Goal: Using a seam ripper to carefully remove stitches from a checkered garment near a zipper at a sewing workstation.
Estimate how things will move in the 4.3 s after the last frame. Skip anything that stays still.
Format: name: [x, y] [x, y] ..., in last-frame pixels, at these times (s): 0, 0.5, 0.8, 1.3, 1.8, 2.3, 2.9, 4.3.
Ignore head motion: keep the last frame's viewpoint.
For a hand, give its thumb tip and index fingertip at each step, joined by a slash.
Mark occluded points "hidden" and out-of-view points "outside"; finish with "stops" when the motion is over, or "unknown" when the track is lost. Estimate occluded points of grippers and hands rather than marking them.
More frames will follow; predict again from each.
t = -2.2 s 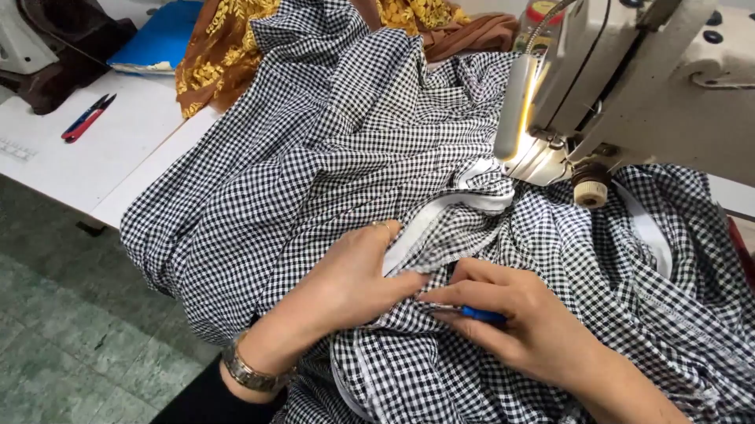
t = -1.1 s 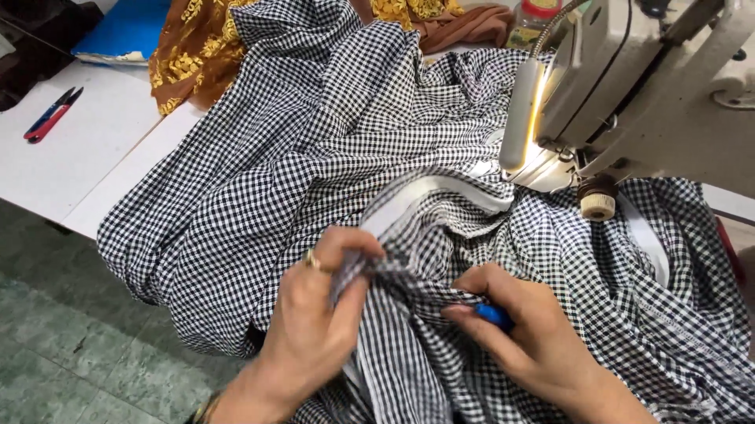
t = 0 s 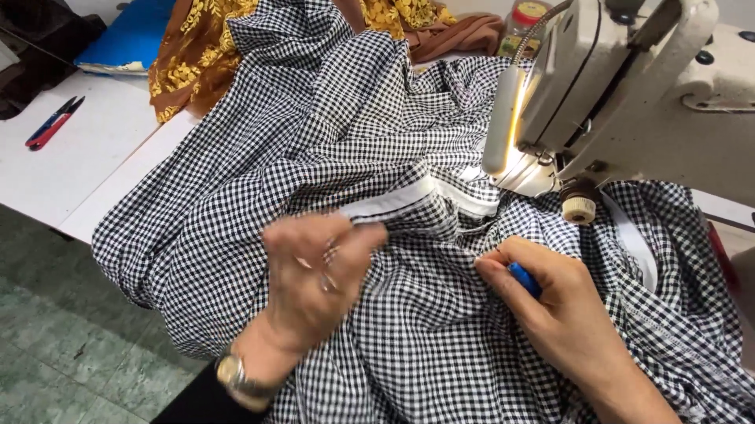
black-and-white checkered garment: [389, 214] [386, 214] [389, 212] [377, 207] [388, 199] [395, 203] [388, 189] [387, 179]
blue-handled seam ripper: [523, 278] [498, 314] [481, 253] [480, 230] [481, 236] [524, 244] [486, 238] hidden
left hand: [374, 239]/[378, 231] [425, 283]/[421, 268] [421, 280]/[426, 275] [410, 245]/[424, 243] [414, 257]/[421, 248] [454, 256]/[444, 246] [441, 224]/[433, 230] [425, 215]/[425, 231]
right hand: [480, 265]/[491, 290] [450, 308]/[422, 301] [432, 257]/[456, 269] [450, 218]/[471, 254] [444, 236]/[463, 257] [481, 247]/[490, 241] [455, 235]/[460, 237] [457, 244]/[434, 215]

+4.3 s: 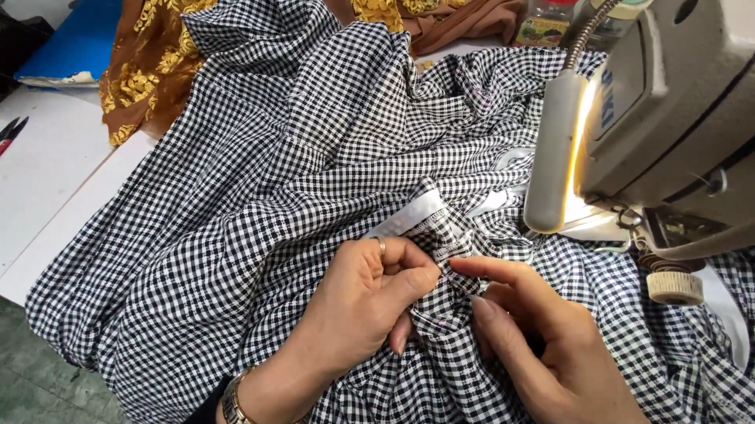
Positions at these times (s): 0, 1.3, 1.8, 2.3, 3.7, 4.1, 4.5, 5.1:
left hand: [438, 270]/[438, 288] [450, 286]/[446, 299] [448, 285]/[444, 298] [448, 289]/[447, 301] [447, 276]/[433, 306] [453, 294]/[453, 297] [448, 295]/[446, 297] [453, 304]/[444, 304]
right hand: [482, 310]/[449, 266] [487, 287]/[455, 277] [473, 297]/[471, 297] [477, 291]/[474, 294] [478, 308]/[447, 274] [485, 298]/[450, 280] [479, 309]/[445, 278] [470, 317]/[476, 294]

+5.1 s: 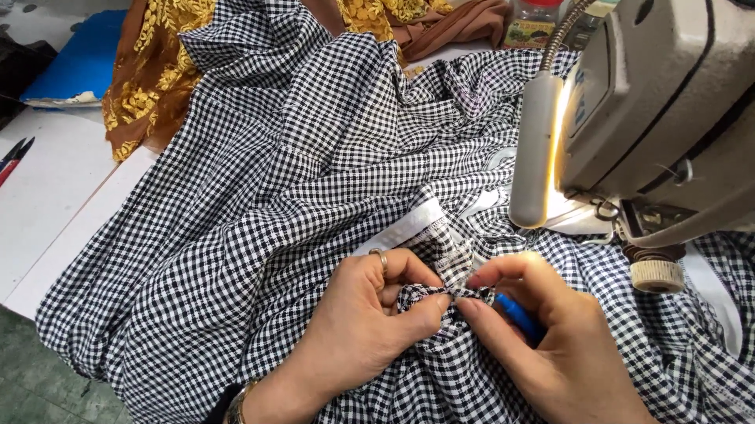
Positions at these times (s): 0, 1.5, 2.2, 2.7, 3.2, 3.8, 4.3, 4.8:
blue-handled seam ripper: [514, 313] hidden hidden hidden [516, 337] [506, 312] [508, 308] hidden
left hand: [448, 301]/[439, 301] [438, 283]/[436, 300] [437, 286]/[436, 302] [437, 288]/[437, 304] [442, 288]/[438, 306] [444, 291]/[443, 306] [457, 302]/[446, 300] [442, 288]/[444, 296]
right hand: [465, 313]/[470, 291] [476, 309]/[451, 288] [473, 311]/[450, 291] [473, 309]/[449, 292] [467, 314]/[452, 296] [459, 309]/[458, 292] [468, 304]/[465, 302] [475, 309]/[442, 273]

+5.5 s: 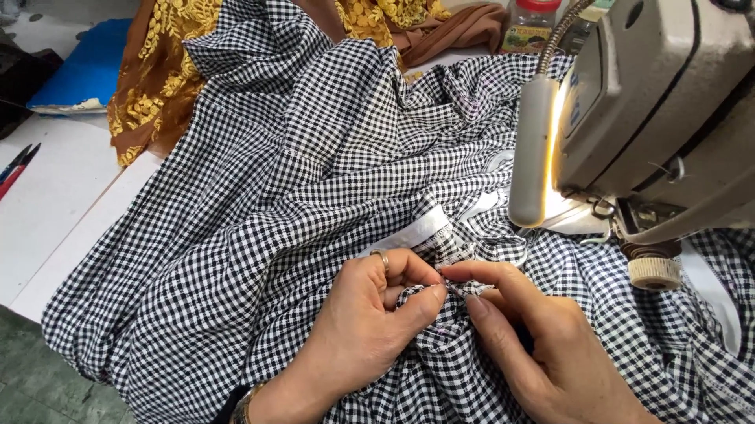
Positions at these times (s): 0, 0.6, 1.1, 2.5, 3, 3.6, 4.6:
left hand: [445, 287]/[444, 295] [444, 288]/[447, 296] [444, 288]/[444, 294] [451, 297]/[452, 307] [451, 299]/[452, 310] [456, 295]/[457, 307] [449, 287]/[449, 292]
right hand: [473, 307]/[443, 275] [475, 302]/[441, 279] [477, 300]/[442, 278] [467, 308]/[455, 294] [467, 309]/[457, 296] [473, 307]/[460, 292] [483, 297]/[461, 282]

